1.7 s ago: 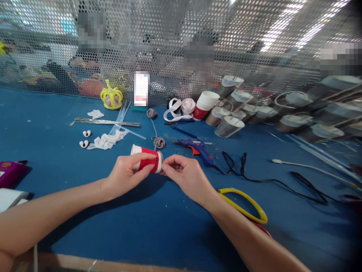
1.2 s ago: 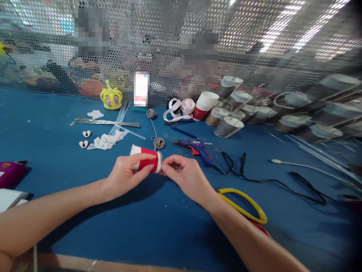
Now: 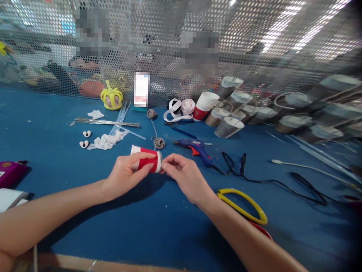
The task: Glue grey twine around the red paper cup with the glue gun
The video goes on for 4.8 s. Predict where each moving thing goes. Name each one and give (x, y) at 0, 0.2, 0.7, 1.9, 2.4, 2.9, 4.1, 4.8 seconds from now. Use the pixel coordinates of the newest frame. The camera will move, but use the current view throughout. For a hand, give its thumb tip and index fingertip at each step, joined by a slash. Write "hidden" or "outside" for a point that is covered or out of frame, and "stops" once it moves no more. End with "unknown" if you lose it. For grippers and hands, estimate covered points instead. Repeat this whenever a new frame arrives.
red paper cup: (147, 159) (147, 159) (147, 160) (147, 161) (149, 155) (151, 161) (154, 171) (154, 171)
left hand: (148, 164)/(155, 159) (149, 163)/(154, 157) (150, 163)/(155, 157) (150, 162)/(154, 156) (146, 150)/(143, 133) (153, 160)/(157, 154) (157, 170)/(161, 163) (158, 168)/(161, 162)
right hand: (161, 163)/(161, 167) (161, 162)/(161, 167) (161, 163)/(161, 167) (162, 164)/(162, 167) (163, 164)/(165, 167) (174, 150)/(167, 154) (166, 157)/(165, 155) (168, 155)/(167, 153)

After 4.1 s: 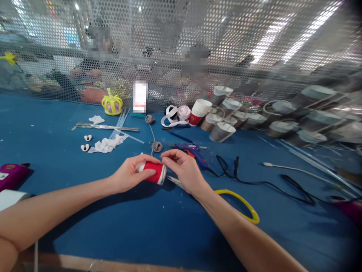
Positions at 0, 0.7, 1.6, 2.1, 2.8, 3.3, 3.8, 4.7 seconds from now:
blue glue gun: (193, 152) (193, 152) (193, 152) (193, 152) (193, 152) (194, 151) (192, 142) (192, 173)
left hand: (155, 171)/(158, 164) (156, 169)/(158, 164) (154, 169)/(158, 161) (152, 168)/(155, 165) (153, 171)/(153, 158) (151, 164)/(149, 165) (150, 161)/(145, 164) (150, 162)/(146, 162)
right hand: (163, 158)/(162, 157) (165, 157)/(164, 155) (165, 151)/(151, 160) (185, 134)/(177, 142) (154, 154)/(142, 160) (196, 146)/(195, 148) (193, 151)/(196, 147) (182, 178)/(183, 184)

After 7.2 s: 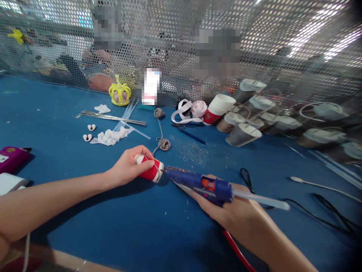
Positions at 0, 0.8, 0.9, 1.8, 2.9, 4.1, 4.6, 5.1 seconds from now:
blue glue gun: hidden (203, 185) (203, 184) (205, 181) (205, 182) (204, 181) (204, 179) (201, 177)

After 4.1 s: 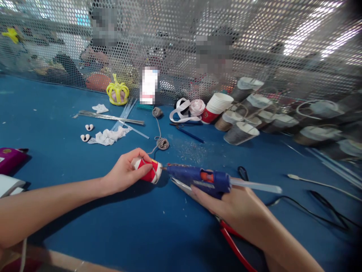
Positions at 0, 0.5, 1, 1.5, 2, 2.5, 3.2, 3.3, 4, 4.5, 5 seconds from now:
red paper cup: (149, 170) (149, 171) (149, 170) (149, 170) (149, 170) (149, 170) (149, 170) (148, 170) (151, 174) (152, 176) (151, 178)
blue glue gun: (201, 180) (202, 178) (199, 176) (200, 188) (201, 186) (200, 177) (210, 157) (213, 148) (208, 155) stops
left hand: (153, 165)/(149, 164) (153, 165)/(149, 164) (153, 165)/(149, 164) (153, 165)/(149, 163) (153, 165)/(149, 163) (152, 165)/(149, 164) (153, 165)/(148, 163) (152, 165)/(149, 164) (152, 179)/(154, 178) (155, 175)/(154, 165) (157, 173)/(153, 165)
right hand: (202, 184)/(191, 190) (193, 181)/(194, 189) (193, 180)/(193, 189) (215, 194)/(190, 194) (212, 192)/(190, 195) (191, 180)/(195, 190) (195, 164)/(206, 172) (202, 153)/(206, 158) (159, 157)/(154, 172) (167, 149)/(165, 152) (180, 140)/(178, 142)

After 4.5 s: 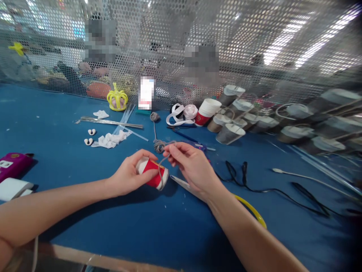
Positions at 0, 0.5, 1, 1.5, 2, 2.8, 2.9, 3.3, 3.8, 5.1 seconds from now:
red paper cup: (154, 173) (153, 175) (155, 179) (154, 178) (153, 176) (151, 172) (151, 171) (151, 170) (149, 165) (148, 160)
left hand: (156, 171)/(155, 163) (159, 169)/(154, 164) (161, 173)/(156, 168) (159, 174)/(155, 170) (157, 173)/(154, 169) (155, 165)/(152, 163) (155, 164)/(151, 161) (155, 162)/(151, 160) (153, 156)/(150, 156) (150, 155)/(149, 152)
right hand: (166, 147)/(164, 151) (177, 140)/(176, 142) (175, 141)/(174, 146) (171, 144)/(171, 153) (167, 151)/(169, 160) (160, 160)/(159, 166) (160, 163)/(158, 167) (160, 167)/(157, 169) (164, 162)/(165, 162) (164, 164)/(161, 170)

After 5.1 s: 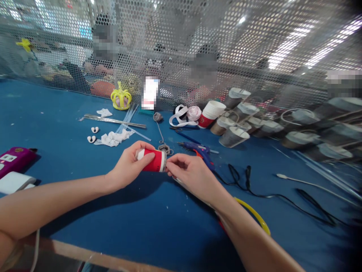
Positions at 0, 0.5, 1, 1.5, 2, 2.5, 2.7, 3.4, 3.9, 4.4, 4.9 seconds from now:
red paper cup: (152, 160) (151, 161) (152, 161) (151, 161) (151, 161) (154, 157) (152, 154) (154, 163) (155, 168) (152, 169) (151, 167)
blue glue gun: (200, 151) (200, 151) (200, 151) (200, 151) (200, 151) (200, 151) (200, 151) (200, 151) (200, 151) (203, 146) (206, 143)
grey twine: (165, 150) (165, 150) (165, 149) (165, 149) (165, 150) (165, 147) (163, 141) (166, 149) (162, 143) (165, 150) (165, 150)
left hand: (153, 154)/(153, 152) (153, 155)/(152, 153) (154, 156)/(153, 153) (153, 155)/(152, 151) (153, 156)/(152, 152) (157, 157)/(158, 144) (158, 149)/(158, 137) (160, 159)/(163, 157) (160, 162)/(163, 160) (158, 161)/(159, 163) (156, 161)/(157, 163)
right hand: (167, 164)/(164, 170) (166, 166)/(163, 171) (166, 164)/(164, 171) (165, 166)/(163, 170) (165, 169)/(164, 173) (167, 158)/(169, 163) (166, 162)/(168, 167) (176, 146)/(160, 148) (170, 150)/(154, 154) unknown

